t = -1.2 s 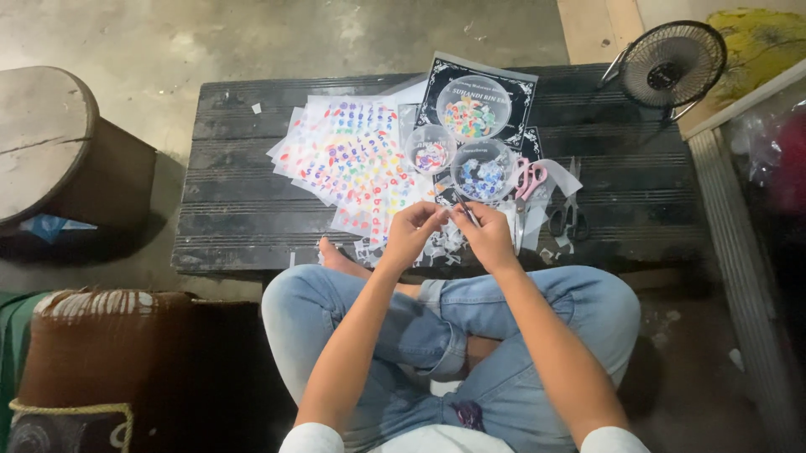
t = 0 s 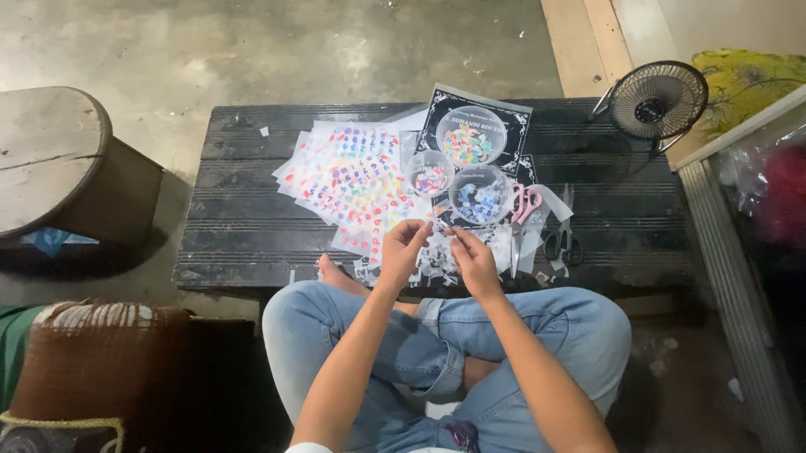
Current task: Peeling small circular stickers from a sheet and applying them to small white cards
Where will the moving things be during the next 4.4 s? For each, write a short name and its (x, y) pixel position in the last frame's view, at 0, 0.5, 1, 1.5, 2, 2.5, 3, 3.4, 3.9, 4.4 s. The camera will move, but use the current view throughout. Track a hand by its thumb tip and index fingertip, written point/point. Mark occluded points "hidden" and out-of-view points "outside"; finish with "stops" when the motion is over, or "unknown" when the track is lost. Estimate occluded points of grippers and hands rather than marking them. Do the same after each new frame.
small black thread snips: (451, 234) (447, 232) (443, 237) (446, 234) (448, 179) (441, 192) (438, 192) (442, 189) (446, 191) (450, 190)
small sticker piece: (433, 223) (429, 219) (429, 219) (423, 209) (427, 150) (436, 171) (433, 174) (432, 171) (434, 173) (441, 177)
left hand: (431, 225)/(430, 227) (428, 223)/(428, 225) (429, 221)/(428, 224) (421, 211)/(421, 213) (424, 154)/(425, 156) (434, 172)/(434, 171) (435, 176)/(436, 176) (428, 175)/(431, 176) (430, 175)/(430, 175) (443, 182)/(441, 184)
right hand: (453, 241)/(444, 235) (457, 245)/(447, 237) (455, 247)/(440, 245) (458, 244)/(441, 235) (464, 193)/(444, 182) (452, 203)/(437, 184) (451, 205)/(437, 192) (457, 206)/(443, 193) (463, 205)/(449, 194) (462, 199)/(441, 200)

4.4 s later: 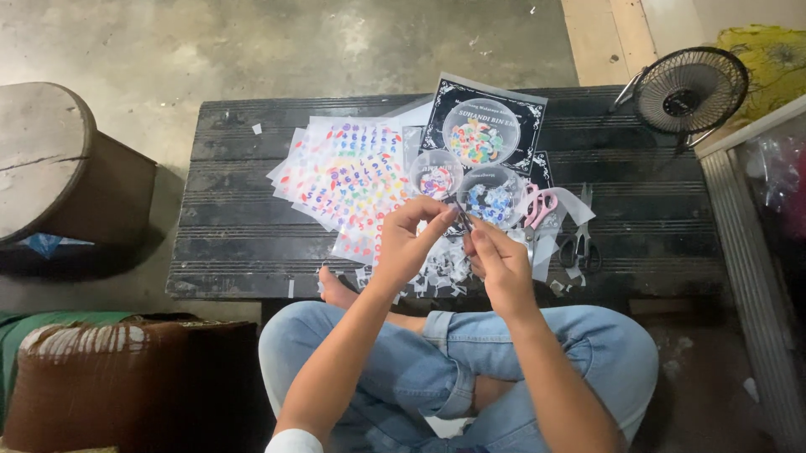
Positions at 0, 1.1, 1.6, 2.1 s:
right hand: (478, 229)/(453, 228) (475, 230)/(459, 209) (479, 232)/(463, 214) (477, 231)/(461, 218)

